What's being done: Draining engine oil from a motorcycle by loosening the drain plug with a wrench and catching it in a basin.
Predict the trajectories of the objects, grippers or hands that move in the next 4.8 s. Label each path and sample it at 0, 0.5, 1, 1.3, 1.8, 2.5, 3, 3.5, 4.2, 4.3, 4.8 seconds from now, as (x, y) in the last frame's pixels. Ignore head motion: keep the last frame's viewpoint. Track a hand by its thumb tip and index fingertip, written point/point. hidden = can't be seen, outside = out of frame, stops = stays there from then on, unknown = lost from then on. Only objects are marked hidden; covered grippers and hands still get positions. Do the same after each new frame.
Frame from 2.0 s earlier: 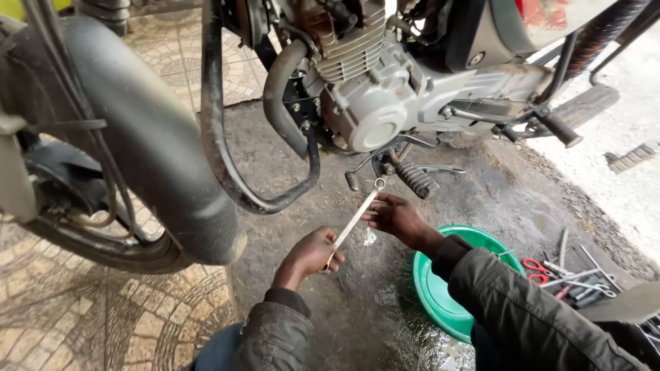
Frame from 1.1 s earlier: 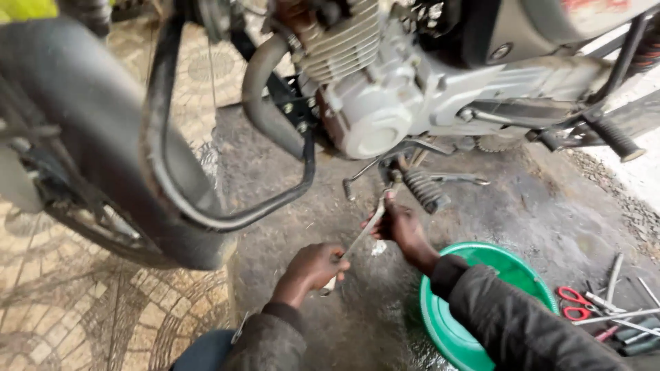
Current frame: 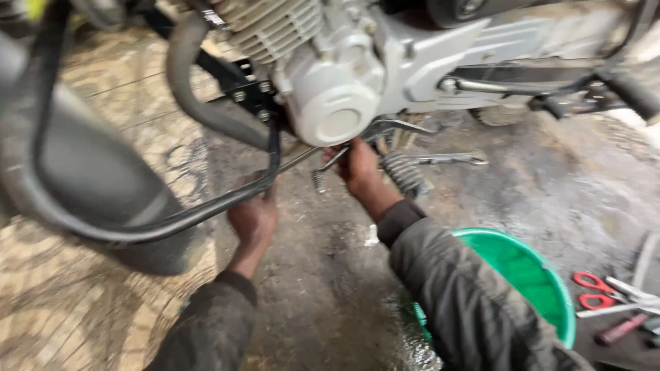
silver double-ended ring wrench: (283, 168) (285, 171) (268, 170) (237, 185) (225, 192) (247, 180) (290, 186) (302, 176) (282, 170) (282, 171) (277, 167)
left hand: (276, 176)/(263, 178) (264, 184)/(253, 192) (255, 176)/(247, 184) (259, 174)/(246, 185) (228, 176)/(224, 181) (229, 164)/(197, 145) (311, 198)/(292, 170) (313, 180)/(317, 176) (284, 178)/(287, 169) (289, 174)/(288, 167) (297, 168)/(268, 162)
right hand: (344, 131)/(336, 141) (334, 136)/(325, 144) (330, 140)/(325, 139) (329, 135)/(321, 134) (330, 129)/(324, 127) (332, 134)/(329, 121) (330, 136)/(327, 136) (330, 140)/(329, 138) (332, 141)/(332, 143) (333, 141)/(333, 143) (337, 138)/(332, 140)

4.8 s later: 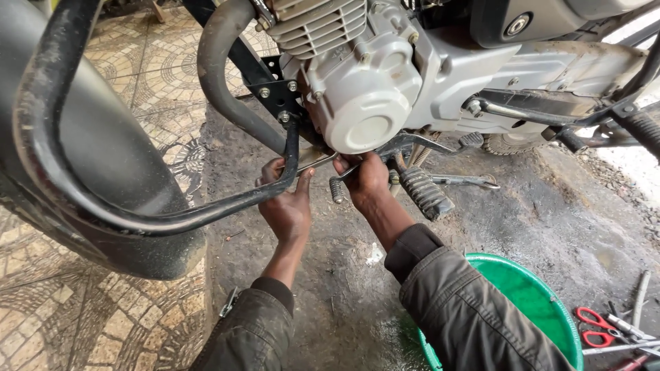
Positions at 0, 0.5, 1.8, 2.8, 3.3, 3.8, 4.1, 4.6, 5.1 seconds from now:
silver double-ended ring wrench: (306, 167) (315, 172) (358, 364) outside stops
green plastic basin: (499, 326) (499, 326) (499, 326) (385, 295) (338, 223) (340, 226) (339, 227) (339, 218) (334, 214)
left hand: (314, 173)/(286, 164) (323, 176)/(316, 181) (364, 350)/(364, 345) (323, 284)/(314, 277) (307, 257)/(295, 259) (299, 226)/(287, 211) (315, 277)/(311, 263) (339, 276)/(309, 249) (325, 269)/(307, 235)
right hand: (355, 148)/(349, 150) (347, 152)/(347, 152) (351, 143)/(333, 142) (352, 155)/(348, 159) (352, 147)/(344, 149) (351, 151)/(339, 151) (346, 147)/(333, 146) (355, 147)/(353, 147) (352, 143)/(349, 144)

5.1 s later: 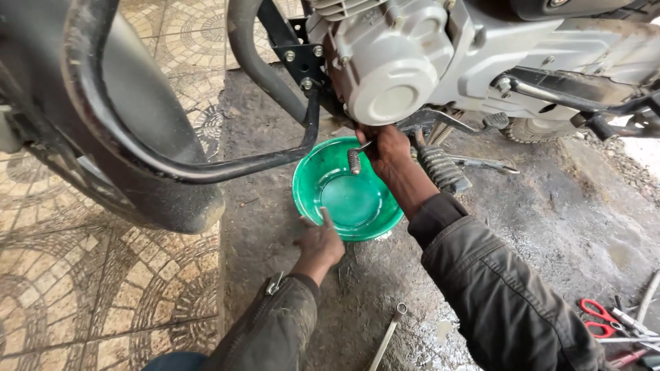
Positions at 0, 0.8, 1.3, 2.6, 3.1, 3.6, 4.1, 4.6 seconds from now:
left hand: (336, 242)/(320, 208) (367, 266)/(362, 237) (368, 260)/(364, 230) (361, 267)/(363, 229) (360, 262)/(356, 231) (361, 263)/(356, 231) (359, 264)/(357, 232) (360, 267)/(356, 236)

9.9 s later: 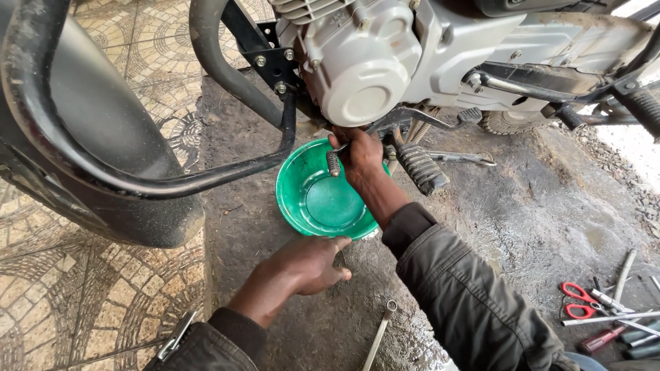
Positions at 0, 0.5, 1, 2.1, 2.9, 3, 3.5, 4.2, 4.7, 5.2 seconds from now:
metal oil drain plug: hidden hidden hidden (347, 135) (351, 152) (349, 154) (351, 170) stops
left hand: (350, 270)/(347, 239) (350, 273)/(349, 236) (323, 183)/(323, 138) (334, 133)/(335, 122) (329, 136)/(330, 133) (332, 134)/(329, 129) (333, 124)/(335, 132) (329, 120)/(335, 123) (330, 115)/(334, 122) (327, 112)/(334, 119)
right hand: (345, 125)/(348, 122) (347, 124)/(339, 121) (346, 126)/(343, 123) (353, 122)/(351, 129) (346, 156)/(352, 144) (341, 162)/(352, 147) (350, 183)/(347, 167) (345, 178)/(346, 160) stops

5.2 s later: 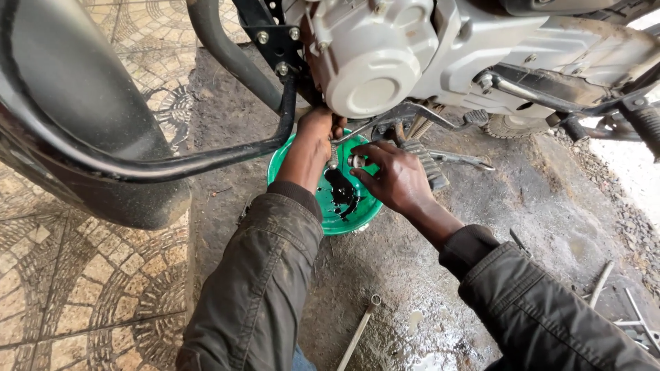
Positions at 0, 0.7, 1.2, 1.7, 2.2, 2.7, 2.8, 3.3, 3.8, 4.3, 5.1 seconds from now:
metal oil drain plug: (356, 161) (356, 161) (356, 160) (356, 158) (357, 160) (358, 164) (359, 162) (353, 203) (360, 219) (362, 217) (315, 236)
left hand: (334, 99)/(341, 107) (335, 105)/(340, 102) (339, 104)/(341, 104) (343, 105)/(347, 106) (341, 109)/(338, 111) (338, 110)/(342, 131) (332, 132)/(334, 147) (319, 218)/(318, 206) (322, 247)/(323, 232) (327, 246)/(330, 231) (311, 244)/(311, 229)
right hand: (351, 172)/(352, 153) (351, 169)/(354, 153) (352, 170)/(354, 153) (352, 168)/(356, 151) (354, 170)/(356, 153) (354, 173)/(352, 158) (357, 171)/(357, 158) (349, 213)/(348, 195) (353, 227)/(352, 213) (356, 226)/(354, 212) (316, 245)/(317, 230)

